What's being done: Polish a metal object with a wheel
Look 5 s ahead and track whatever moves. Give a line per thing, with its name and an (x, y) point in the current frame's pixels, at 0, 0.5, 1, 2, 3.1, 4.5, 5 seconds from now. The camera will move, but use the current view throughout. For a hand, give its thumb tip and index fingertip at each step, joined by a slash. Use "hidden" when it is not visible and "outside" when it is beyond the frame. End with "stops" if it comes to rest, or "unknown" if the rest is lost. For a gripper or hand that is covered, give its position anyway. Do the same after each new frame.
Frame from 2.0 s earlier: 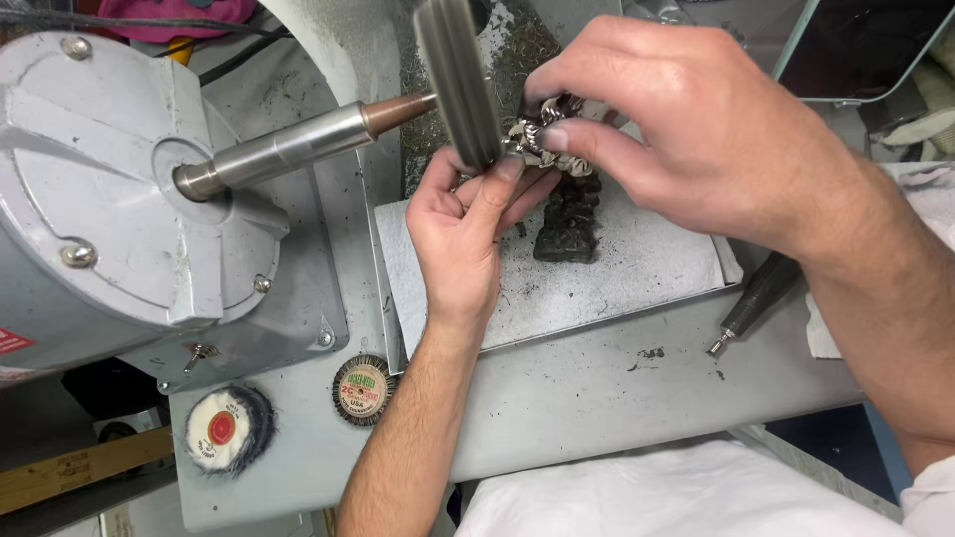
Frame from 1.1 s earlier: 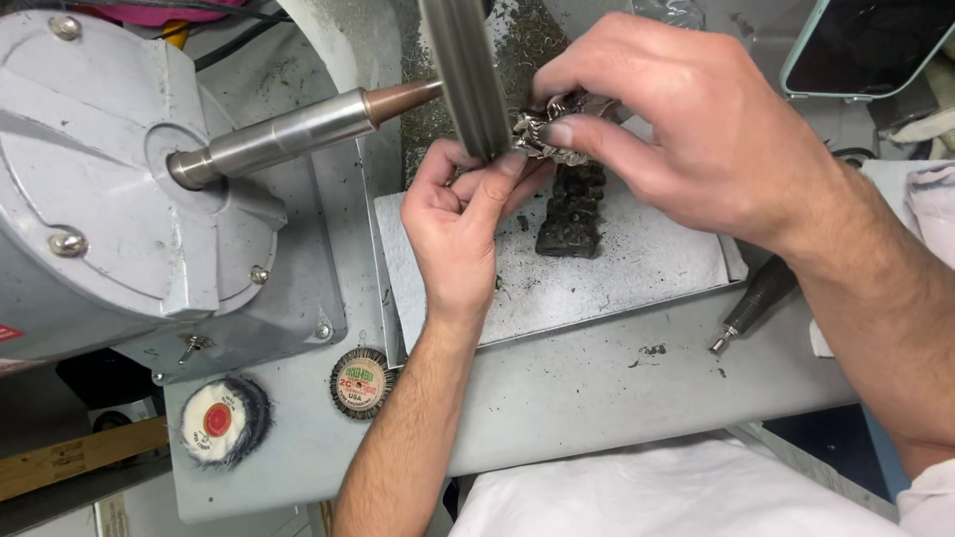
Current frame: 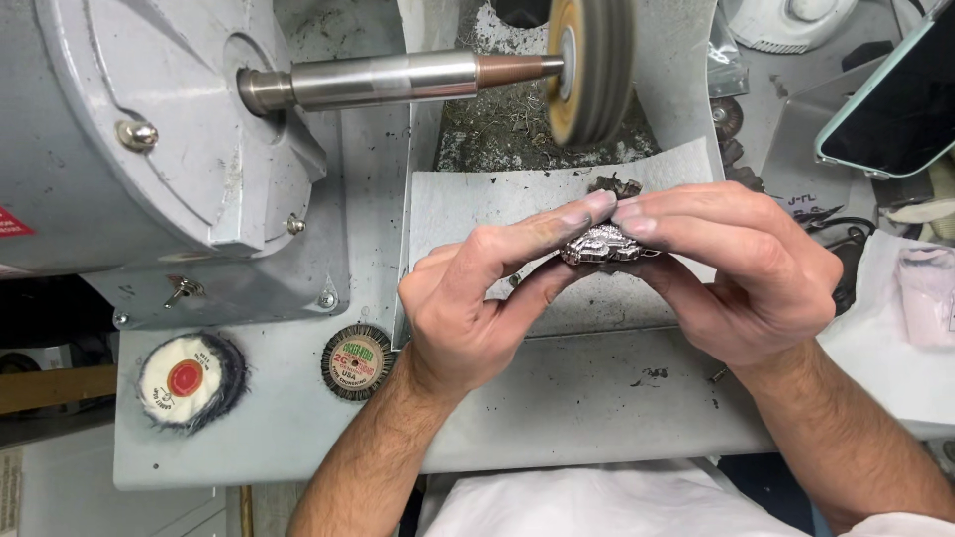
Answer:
ornate silver metal pendant: (603, 246) (606, 250) (611, 260) (558, 183) (679, 257) (528, 177) (534, 173)
left hand: (578, 262)/(572, 216) (574, 266)/(568, 223) (555, 262)/(542, 229) (554, 209)/(535, 159) (647, 281)/(647, 237) (524, 173)/(513, 147) (530, 154)/(521, 127)
right hand: (628, 249)/(655, 221) (628, 265)/(656, 222) (635, 274)/(652, 235) (582, 183)/(586, 154) (699, 246)/(679, 215) (550, 190)/(562, 171) (563, 172)/(570, 164)

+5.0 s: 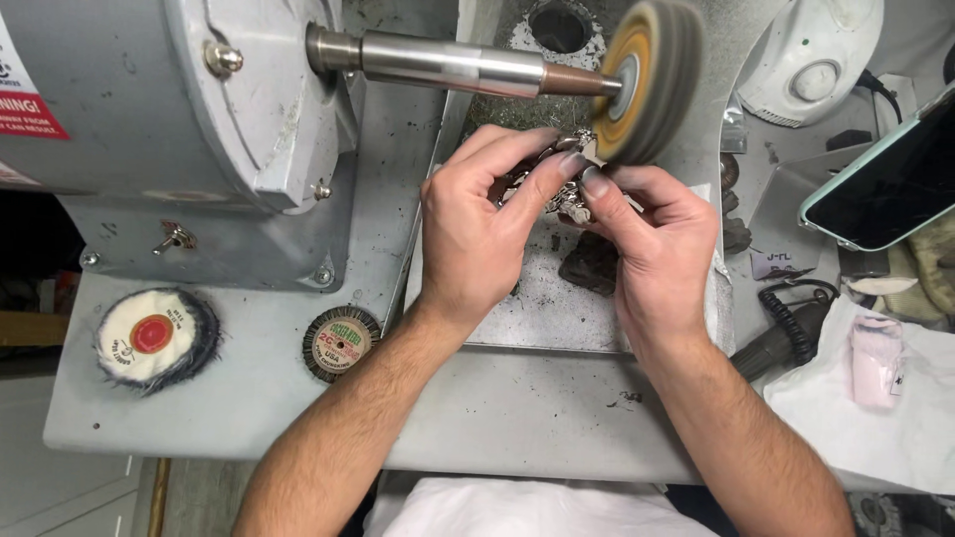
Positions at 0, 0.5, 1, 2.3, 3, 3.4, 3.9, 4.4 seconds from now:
ornate silver metal pendant: (564, 179) (563, 166) (562, 159) (573, 181) (572, 186) (563, 174) (554, 196) (567, 204)
left hand: (570, 158)/(564, 132) (570, 145)/(568, 124) (567, 140)/(566, 122) (572, 162)/(568, 143) (572, 167)/(567, 149) (564, 150)/(560, 131) (543, 203)/(547, 176) (557, 211)/(562, 177)
right hand: (588, 184)/(594, 178) (591, 180)/(599, 196) (590, 171)/(598, 187) (594, 184)/(604, 186) (597, 186)/(607, 187) (591, 172)/(600, 186) (573, 208)/(591, 204) (587, 207)/(601, 199)

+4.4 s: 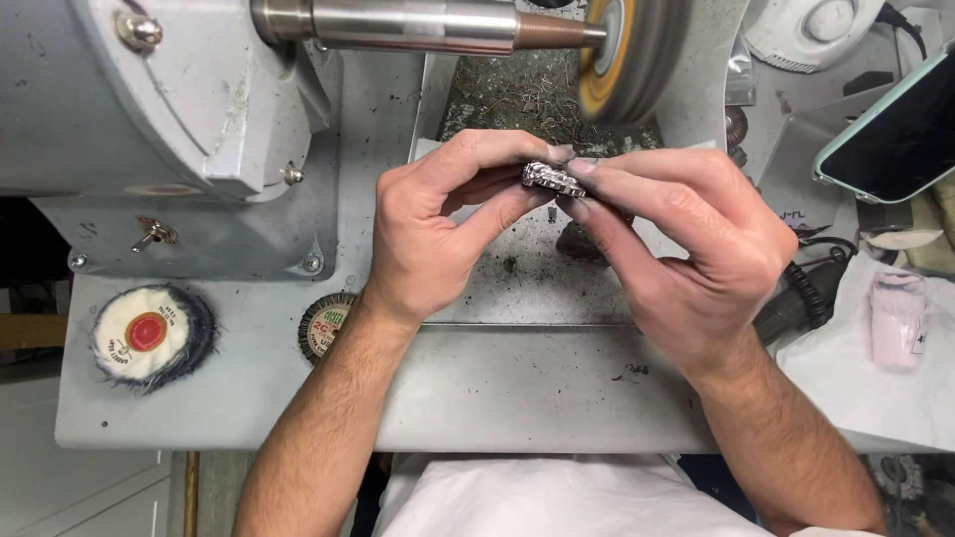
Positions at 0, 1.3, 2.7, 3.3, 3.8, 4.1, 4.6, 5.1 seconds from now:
ornate silver metal pendant: (554, 180) (580, 142) (577, 145) (584, 148) (581, 183) (584, 182) (588, 174) (644, 251)
left hand: (545, 189)/(546, 151) (561, 125)/(555, 109) (558, 117)/(558, 99) (564, 127)/(561, 107) (543, 181)/(547, 149) (550, 184)/(551, 149) (551, 175)/(552, 145) (595, 252)/(598, 214)
right hand: (577, 182)/(589, 172) (588, 158)/(615, 168) (592, 151)/(612, 147) (600, 154)/(623, 151) (581, 191)/(607, 163) (590, 186)/(609, 160) (584, 180)/(609, 153) (664, 268)/(690, 221)

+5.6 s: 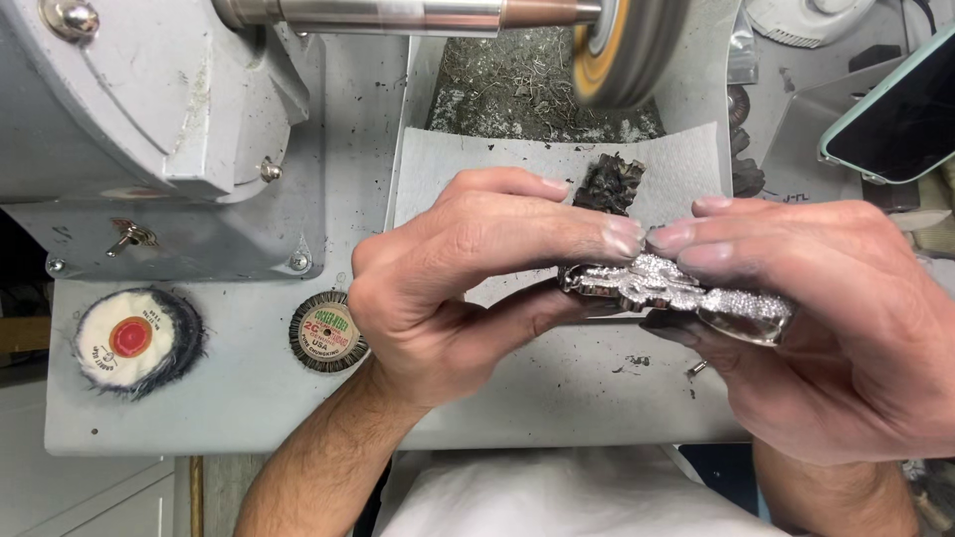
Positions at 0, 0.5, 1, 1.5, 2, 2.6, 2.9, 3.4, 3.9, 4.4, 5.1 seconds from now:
ornate silver metal pendant: (664, 289) (622, 224) (575, 171) (569, 136) (573, 142) (580, 144) (606, 203) (632, 194) (659, 97) (668, 96) (620, 164)
left hand: (595, 293)/(598, 241) (586, 243)/(577, 199) (560, 172)/(541, 144) (580, 127)/(546, 119) (599, 120)/(568, 121) (611, 128)/(573, 121) (598, 231)/(561, 194) (589, 206)/(589, 159) (616, 133)/(605, 111) (619, 135)/(611, 109) (571, 184)/(566, 145)
right hand: (675, 319)/(696, 250) (627, 246)/(660, 189) (579, 210)/(595, 160) (595, 162)/(584, 125) (606, 157)/(593, 122) (610, 156)/(589, 106) (608, 225)/(633, 149) (635, 207)/(694, 148) (660, 103)/(701, 35) (664, 102)/(703, 35) (622, 183)/(659, 124)

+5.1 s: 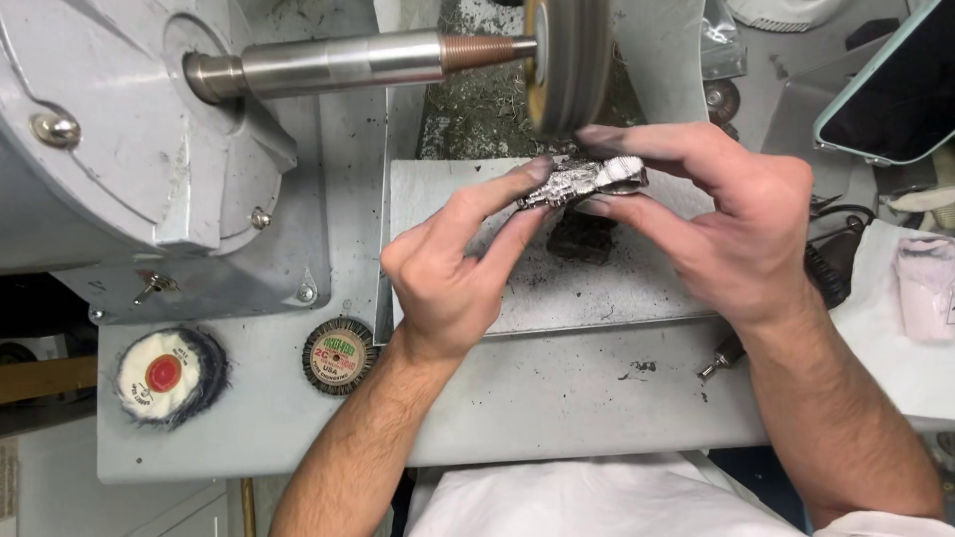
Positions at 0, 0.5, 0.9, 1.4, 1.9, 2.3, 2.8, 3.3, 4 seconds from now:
ornate silver metal pendant: (582, 182) (560, 205) (547, 206) (550, 215) (564, 228) (523, 229) (523, 210) (532, 185) (533, 184)
left hand: (539, 204)/(524, 170) (518, 223)/(503, 191) (506, 226)/(485, 194) (519, 227)/(509, 193) (535, 253)/(526, 216) (537, 268)/(506, 247) (540, 264)/(498, 165) (542, 246)/(513, 136) (549, 255)/(502, 128)
right hand: (588, 198)/(615, 139) (563, 221)/(597, 169) (556, 230)/(579, 173) (547, 237)/(578, 196) (579, 233)/(589, 181) (540, 227)/(538, 176) (548, 195)/(548, 160) (556, 165)/(568, 192) (562, 156)/(555, 151)

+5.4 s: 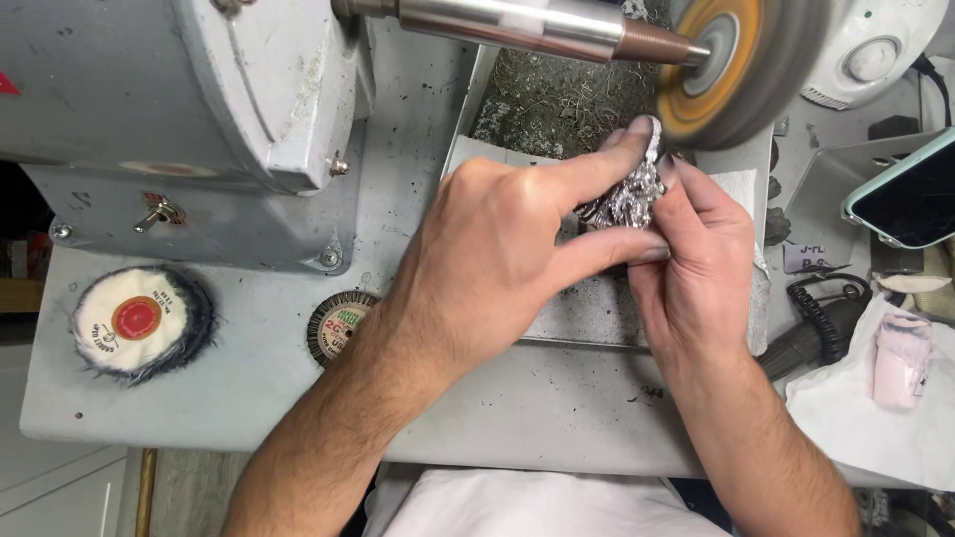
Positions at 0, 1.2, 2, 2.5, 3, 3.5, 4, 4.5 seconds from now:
ornate silver metal pendant: (630, 191) (628, 322) (662, 286) (672, 278) (684, 205) (674, 181) (666, 196) (678, 208)
left hand: (655, 252)/(648, 126) (604, 270)/(613, 240) (652, 170)/(684, 218) (639, 316)/(651, 201) (673, 261)/(664, 177) (667, 233)/(657, 174) (677, 210)/(657, 189) (683, 228)/(662, 210)
right hand: (660, 175)/(638, 166) (656, 352)/(660, 259) (712, 297)/(715, 251) (708, 300)/(719, 253) (696, 215)/(736, 167) (680, 191)/(717, 167) (675, 165)/(704, 152) (688, 182)/(716, 163)

